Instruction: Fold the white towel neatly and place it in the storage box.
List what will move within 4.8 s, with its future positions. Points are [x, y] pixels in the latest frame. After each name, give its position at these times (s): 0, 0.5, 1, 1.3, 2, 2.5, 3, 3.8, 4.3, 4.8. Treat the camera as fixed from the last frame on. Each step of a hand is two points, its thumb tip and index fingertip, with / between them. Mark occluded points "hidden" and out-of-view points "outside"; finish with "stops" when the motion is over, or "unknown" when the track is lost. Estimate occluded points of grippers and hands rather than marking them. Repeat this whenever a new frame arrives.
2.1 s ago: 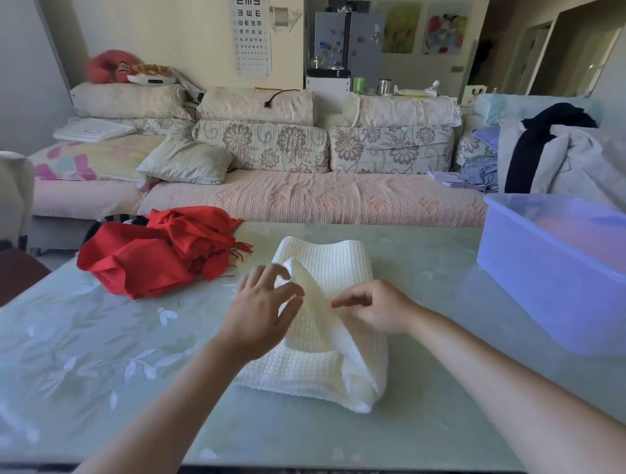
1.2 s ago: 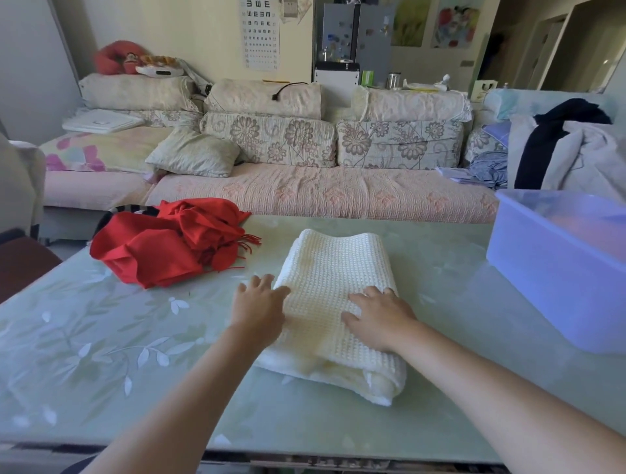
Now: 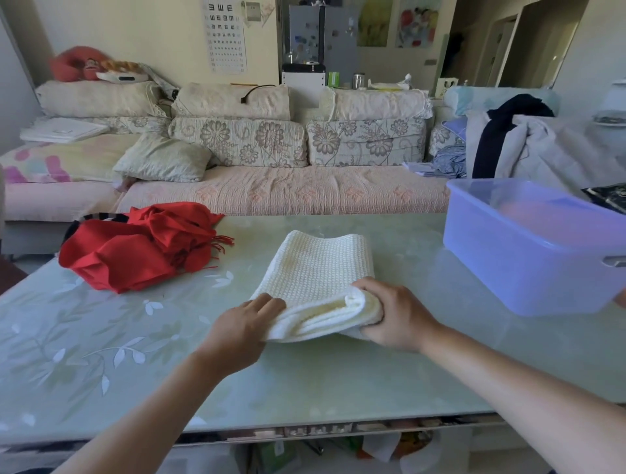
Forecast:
white knitted towel: [315, 285] [340, 280] [332, 293] [306, 300] [301, 304] [311, 308] [303, 313] [403, 287] [422, 277] [397, 290]
left hand: [265, 339]/[285, 313] [304, 234]/[310, 214] [312, 267]/[317, 254] [344, 316]/[327, 278] [323, 341]/[340, 302] [323, 326]/[316, 284] [293, 291]/[290, 273] [398, 267]/[385, 252] [415, 260]/[404, 248] [387, 257]/[364, 242]
right hand: [356, 324]/[352, 296] [388, 251]/[393, 248] [373, 271]/[381, 284] [331, 289]/[348, 311] [343, 291]/[330, 290] [321, 257]/[315, 249] [314, 265]/[329, 256] [413, 267]/[416, 251] [429, 257]/[437, 245] [408, 262]/[417, 258]

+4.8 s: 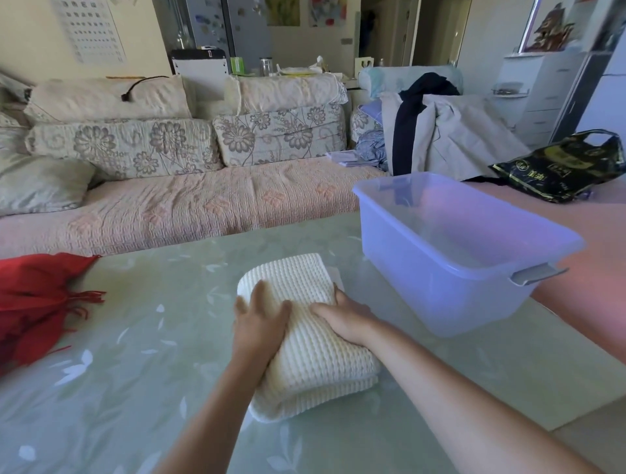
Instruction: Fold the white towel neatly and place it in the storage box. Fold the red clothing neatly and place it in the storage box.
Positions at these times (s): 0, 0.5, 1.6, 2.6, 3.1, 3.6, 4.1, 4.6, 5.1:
white knitted towel: [305, 337] [300, 331] [416, 258] [420, 281] [419, 265] [425, 265] [428, 246] stops
left hand: [286, 301]/[260, 282] [267, 295]/[241, 274] [411, 198]/[399, 175] [386, 199]/[378, 186] [390, 198]/[379, 187] [388, 190]/[373, 180] [219, 230]/[212, 215] outside outside
right hand: [312, 302]/[329, 285] [295, 304]/[302, 283] [434, 213]/[439, 195] [381, 235]/[376, 217] [448, 293]/[401, 240] [420, 243]/[409, 229] [238, 228]/[250, 239] outside outside

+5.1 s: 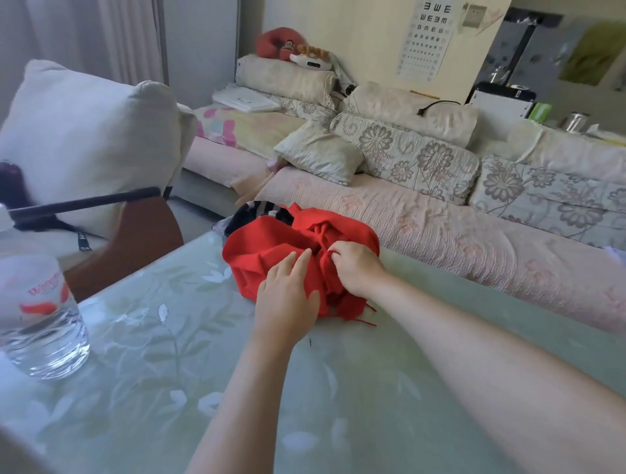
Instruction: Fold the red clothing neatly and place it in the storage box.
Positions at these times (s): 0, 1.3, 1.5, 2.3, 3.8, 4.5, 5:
bright red fringed scarf: [337, 254] [425, 340] [445, 352] [472, 456] outside outside outside
left hand: [313, 290]/[307, 246] [452, 434]/[461, 412] [483, 433]/[488, 437] outside/[504, 446] outside/[508, 425] [452, 439]/[479, 451] [483, 459]/[495, 442]
right hand: [335, 251]/[329, 253] outside outside outside outside/[589, 446] outside/[533, 453] outside/[553, 472]

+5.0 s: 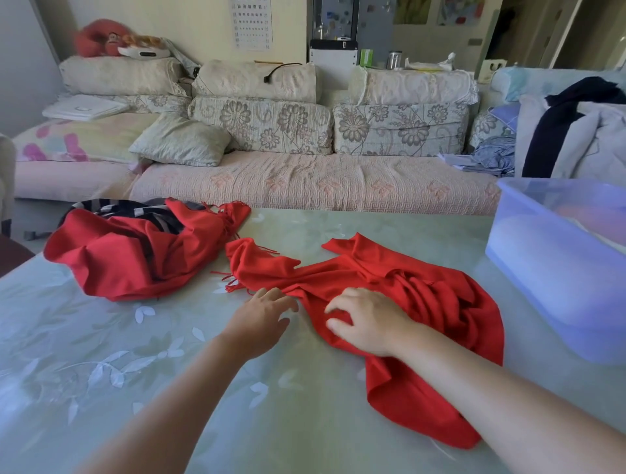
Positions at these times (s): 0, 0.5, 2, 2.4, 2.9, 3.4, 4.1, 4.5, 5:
bright red fringed scarf: [401, 327] [406, 325] [368, 326] [370, 324] [365, 331] [348, 345] [355, 346] [378, 343] [396, 341]
left hand: [288, 320]/[297, 307] [303, 302]/[302, 275] [226, 295]/[232, 290] [235, 332]/[248, 303] [213, 285]/[212, 303] [238, 317]/[225, 295] [355, 315]/[343, 291] [370, 309]/[371, 288] [406, 397]/[402, 310]
right hand: [329, 322]/[325, 306] [349, 287]/[335, 289] [290, 337]/[284, 329] [310, 307]/[305, 320] [309, 312]/[303, 319] [320, 324]/[324, 296] [443, 295]/[423, 282] [446, 291]/[433, 276] [460, 324]/[460, 295]

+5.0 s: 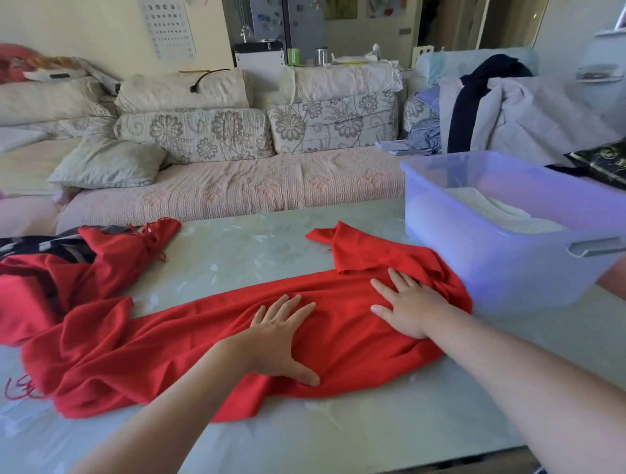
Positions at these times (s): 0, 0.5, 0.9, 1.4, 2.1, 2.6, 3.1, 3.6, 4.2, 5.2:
bright red fringed scarf: [313, 332] [322, 343] [328, 357] [308, 338] [304, 330] [280, 311] [258, 324] [245, 324] [240, 315] [253, 328]
left hand: [316, 384]/[315, 301] [325, 363]/[320, 311] [325, 338]/[323, 316] [298, 306]/[289, 272] [180, 301]/[196, 289] [75, 334]/[94, 314] [46, 332]/[62, 326] [57, 318]/[41, 319] [39, 325]/[75, 299] [14, 376]/[38, 370]
right hand: [372, 304]/[375, 276] [368, 384]/[356, 311] [360, 329]/[355, 301] [340, 281]/[347, 262] [258, 298]/[249, 289] [157, 304]/[149, 301] [137, 317]/[136, 310] [148, 295]/[147, 297] [141, 303]/[136, 294] [92, 377]/[85, 388]

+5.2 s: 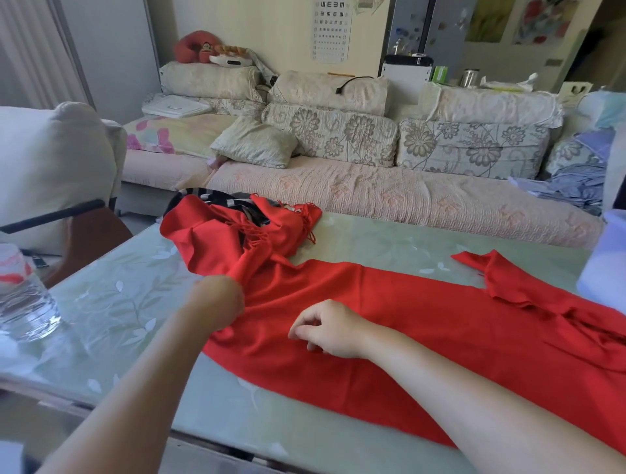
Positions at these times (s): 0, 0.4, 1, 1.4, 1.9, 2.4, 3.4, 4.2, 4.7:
bright red fringed scarf: [430, 337] [421, 335] [358, 337] [396, 335] [496, 371] [516, 369] [514, 385] [486, 369] [472, 370]
left hand: [228, 304]/[240, 305] [275, 310]/[262, 291] [217, 286]/[217, 281] [307, 250]/[306, 254] [448, 351]/[459, 333] [412, 380]/[413, 374] [387, 414]/[396, 367] [396, 316]/[402, 300] [385, 277]/[384, 272]
right hand: [296, 330]/[289, 336] [308, 312]/[308, 308] [278, 251]/[274, 250] [351, 224]/[346, 227] [472, 313]/[459, 292] [479, 375]/[432, 365] [537, 373]/[544, 367] [437, 329]/[447, 309] [506, 304]/[494, 299]

